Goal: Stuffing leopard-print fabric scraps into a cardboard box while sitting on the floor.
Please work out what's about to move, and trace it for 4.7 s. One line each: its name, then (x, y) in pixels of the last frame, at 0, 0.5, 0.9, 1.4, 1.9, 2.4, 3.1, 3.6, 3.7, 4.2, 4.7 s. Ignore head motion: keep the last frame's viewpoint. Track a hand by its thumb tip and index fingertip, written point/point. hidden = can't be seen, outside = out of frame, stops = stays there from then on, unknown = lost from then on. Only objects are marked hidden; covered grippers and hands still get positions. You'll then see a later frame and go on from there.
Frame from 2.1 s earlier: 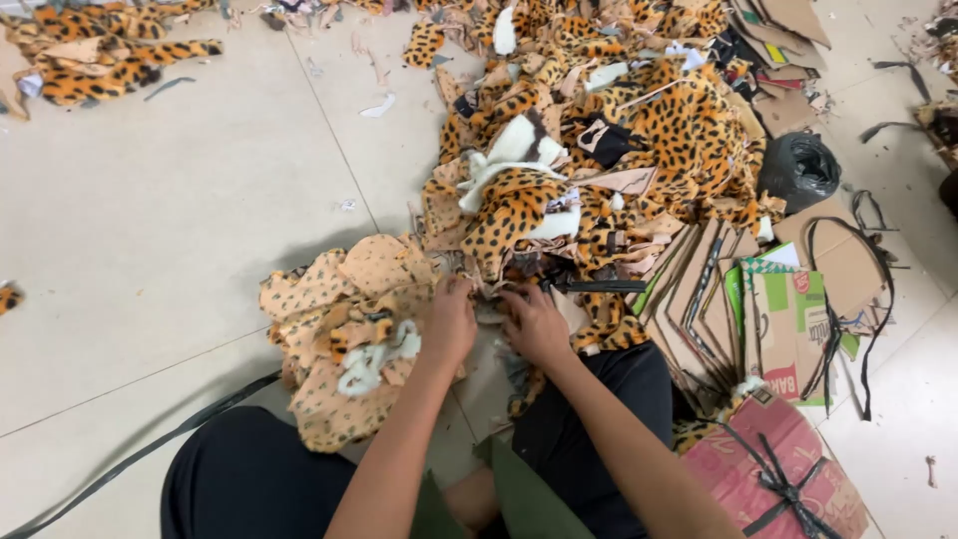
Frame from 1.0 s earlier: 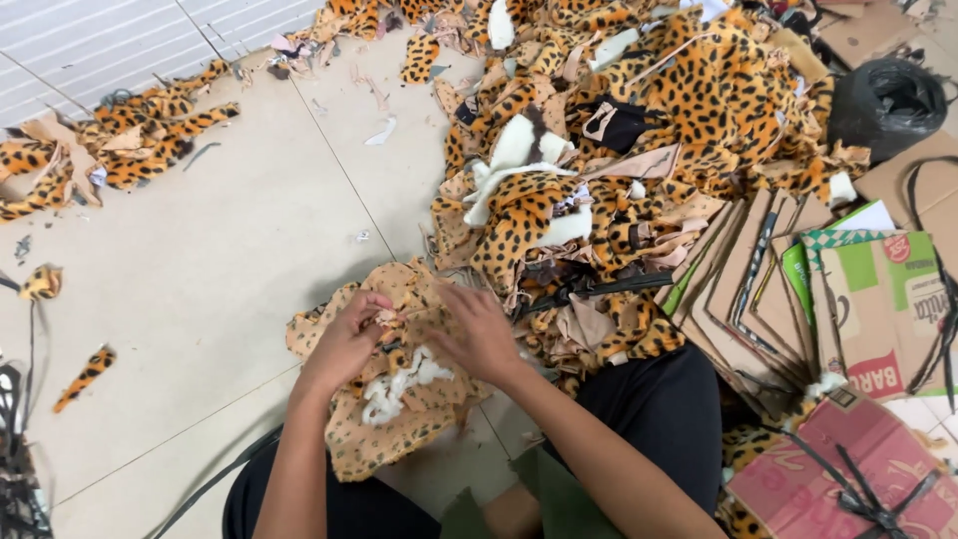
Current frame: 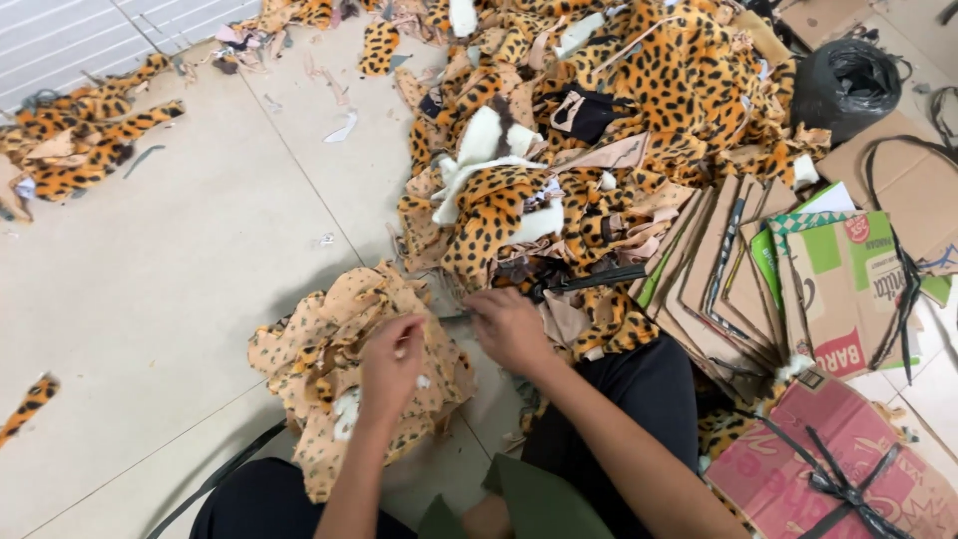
dark fabric scrap with beige threads: hidden (496, 306) (480, 316) (478, 341) (391, 342) (389, 340) (389, 339) (375, 347) stops
beige fabric strip: (561, 316) (561, 316) (561, 316) (561, 316) (561, 316) (561, 316) (561, 316) (556, 318) (555, 318) (549, 320) (551, 298)
left hand: (421, 331)/(427, 319) (483, 298)/(479, 301) (472, 325)/(470, 324) (475, 352)/(469, 337) (384, 331)/(374, 312) (375, 324)/(368, 316) (376, 317)/(376, 306) (510, 330)/(512, 332) (502, 320)/(501, 325) (519, 355)/(498, 335) (533, 383)/(520, 363)
right hand: (478, 317)/(466, 306) (526, 325)/(522, 313) (504, 317)/(492, 298) (476, 354)/(472, 331) (408, 354)/(390, 329) (390, 360)/(393, 329) (400, 370)/(399, 328) (542, 333)/(515, 303) (526, 338)/(512, 304) (555, 335)/(552, 306) (575, 269)/(556, 266)

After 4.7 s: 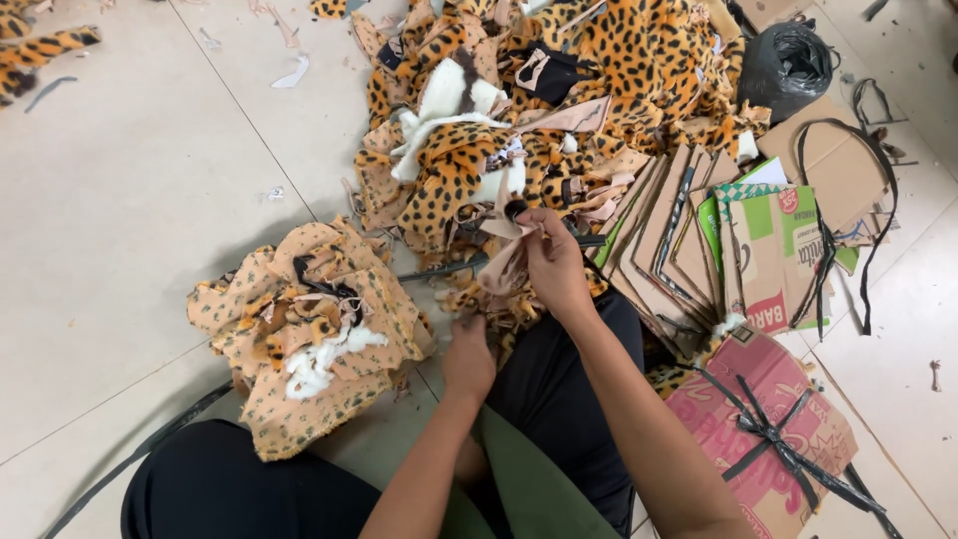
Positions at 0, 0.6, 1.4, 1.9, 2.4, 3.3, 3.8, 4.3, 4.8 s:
beige fabric strip: (507, 258) (454, 287) (288, 320) (279, 307) (299, 309) (225, 257) (261, 301) (252, 285) (246, 298)
long leopard-print strip: (469, 304) (423, 277) hidden hidden hidden (210, 341) (210, 341) (210, 341) (233, 322)
left hand: (490, 347)/(476, 328) (441, 308)/(427, 293) (207, 339)/(203, 336) (245, 338)/(247, 332) (283, 346)/(279, 342) (103, 288)/(108, 278) (171, 339)/(182, 332) (204, 315)/(220, 302) (232, 346)/(246, 333)
right hand: (532, 230)/(513, 226) (460, 307)/(456, 273) (292, 293)/(292, 279) (263, 335)/(198, 294) (308, 315)/(258, 305) (282, 265)/(286, 253) (313, 274)/(304, 266) (272, 298)/(275, 289) (254, 290)/(263, 284)

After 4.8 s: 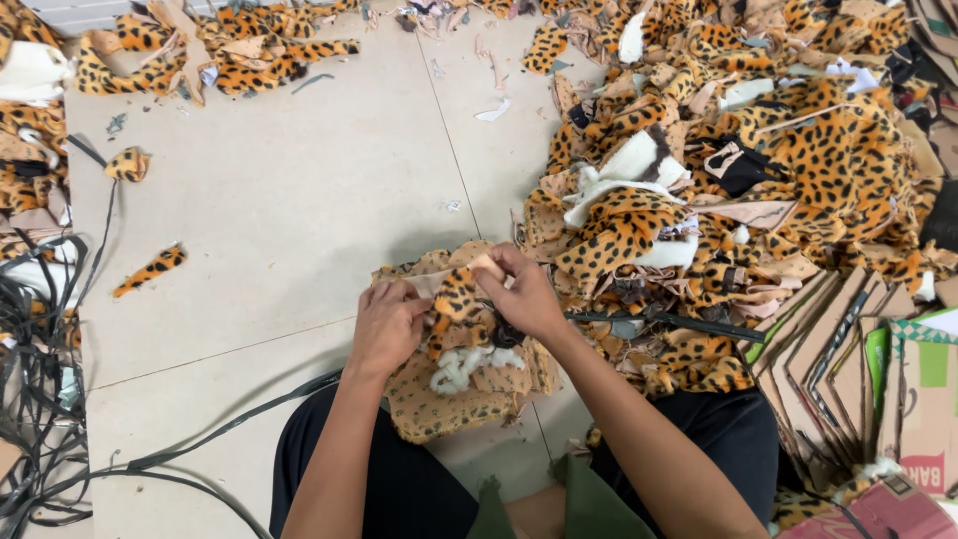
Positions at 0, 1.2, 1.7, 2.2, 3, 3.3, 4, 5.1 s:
long leopard-print strip: (457, 296) (460, 296) (447, 294) (473, 284) stops
leopard-print scrap: hidden hidden hidden hidden (645, 312) (633, 330) (613, 345) (495, 325)
white fleece scrap with beige backing: hidden hidden hidden hidden hidden (662, 300) (646, 309) (617, 338)
left hand: (421, 317)/(432, 310) (429, 303)/(430, 287) (477, 326)/(473, 306) (572, 328)/(577, 319) (632, 327)/(624, 314) (616, 334)/(603, 317) (596, 326)/(588, 320) (457, 324)/(457, 309)
right hand: (475, 275)/(484, 272) (499, 283)/(492, 277) (483, 327)/(477, 297) (596, 315)/(594, 302) (665, 316)/(652, 299) (666, 307)/(648, 296) (642, 319)/(644, 308) (512, 335)/(498, 320)

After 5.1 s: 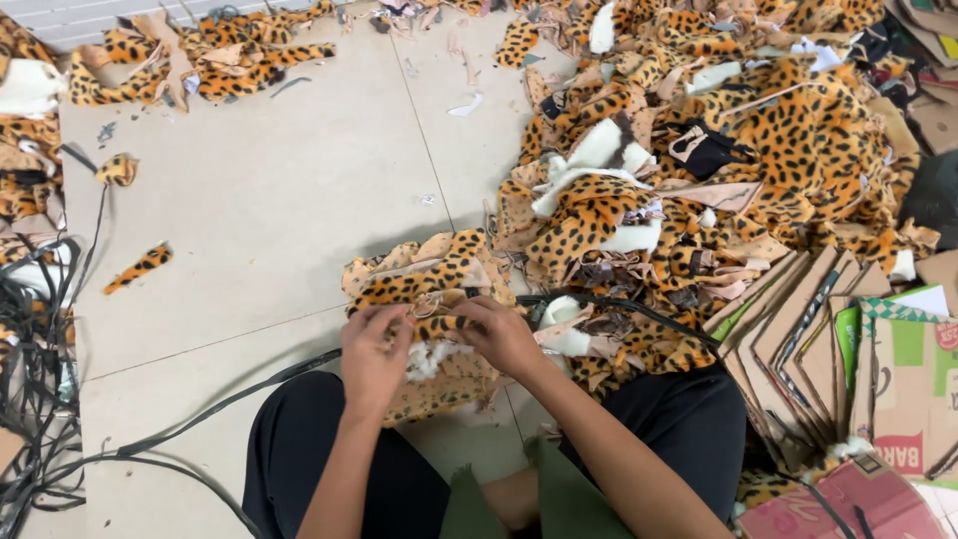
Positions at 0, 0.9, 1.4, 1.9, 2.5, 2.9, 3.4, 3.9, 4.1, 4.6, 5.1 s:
leopard-print scrap: (436, 319) (431, 287) (430, 312) (423, 312) stops
white fleece scrap with beige backing: (561, 325) (561, 325) (561, 325) (561, 325) (553, 318) (514, 343) (425, 362) (423, 362) (432, 359) (435, 358) (428, 366)
left hand: (404, 319)/(405, 304) (376, 296)/(387, 280) (401, 346)/(413, 321) (414, 339)/(420, 324) (516, 339)/(529, 319) (519, 358)/(516, 331) (407, 363)/(384, 350) (370, 379)/(369, 373) (403, 374)/(398, 359) (418, 344)/(422, 340) (520, 340)/(529, 334)
right hand: (463, 328)/(448, 314) (475, 289)/(454, 273) (452, 323)/(432, 288) (425, 358)/(422, 313) (545, 342)/(556, 313) (536, 354)/(516, 347) (455, 348)/(459, 334) (460, 347)/(461, 317) (470, 347)/(472, 330) (449, 344)/(443, 305) (560, 311)/(557, 292)

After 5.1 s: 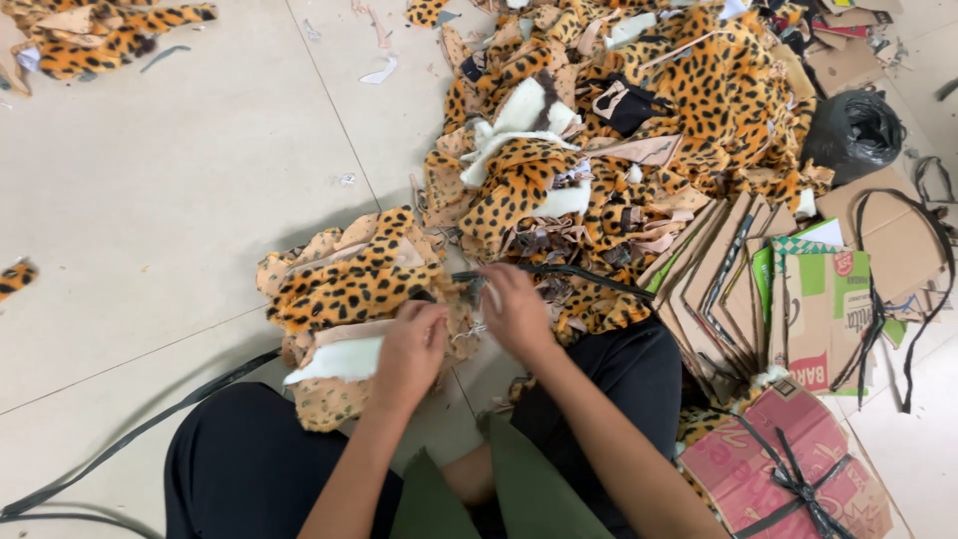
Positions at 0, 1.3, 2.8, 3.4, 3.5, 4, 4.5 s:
bunch of leopard and beige scraps: hidden (522, 314) (354, 326) (319, 347) (315, 352) (326, 346) (326, 355)
left hand: (443, 324)/(450, 317) (505, 316)/(494, 299) (338, 347)/(338, 321) (302, 388)/(269, 350) (309, 385)/(274, 348) (330, 393)/(314, 373) (325, 384)/(319, 377)
right hand: (484, 289)/(478, 270) (550, 290)/(555, 269) (411, 324)/(397, 311) (359, 372)/(360, 304) (346, 382)/(339, 320) (348, 373)/(332, 335) (351, 371)/(335, 332)

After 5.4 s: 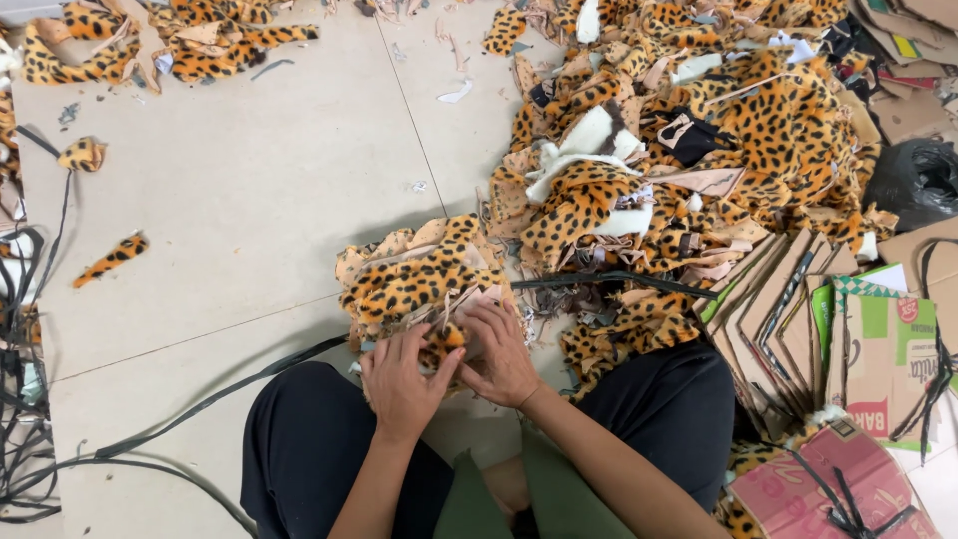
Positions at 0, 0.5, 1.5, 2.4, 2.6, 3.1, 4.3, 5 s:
bunch of leopard and beige scraps: (442, 332) (444, 334) (435, 333) (418, 329) (423, 325) (476, 309) stops
dark brown furry scrap: hidden hidden (561, 299) (561, 299) (561, 299) (583, 292) (574, 288) (540, 261)
left hand: (463, 349)/(430, 328) (436, 339)/(432, 343) (402, 358)/(390, 348) (404, 352)/(410, 342) (422, 350)/(419, 339) (543, 319)/(554, 316) (557, 307)/(557, 271) (527, 251)/(535, 232)
right hand: (451, 365)/(456, 318) (452, 328)/(445, 320) (475, 331)/(482, 329) (420, 355)/(408, 322) (426, 352)/(416, 317) (605, 305)/(599, 284) (570, 305)/(564, 289) (549, 281)/(570, 239)

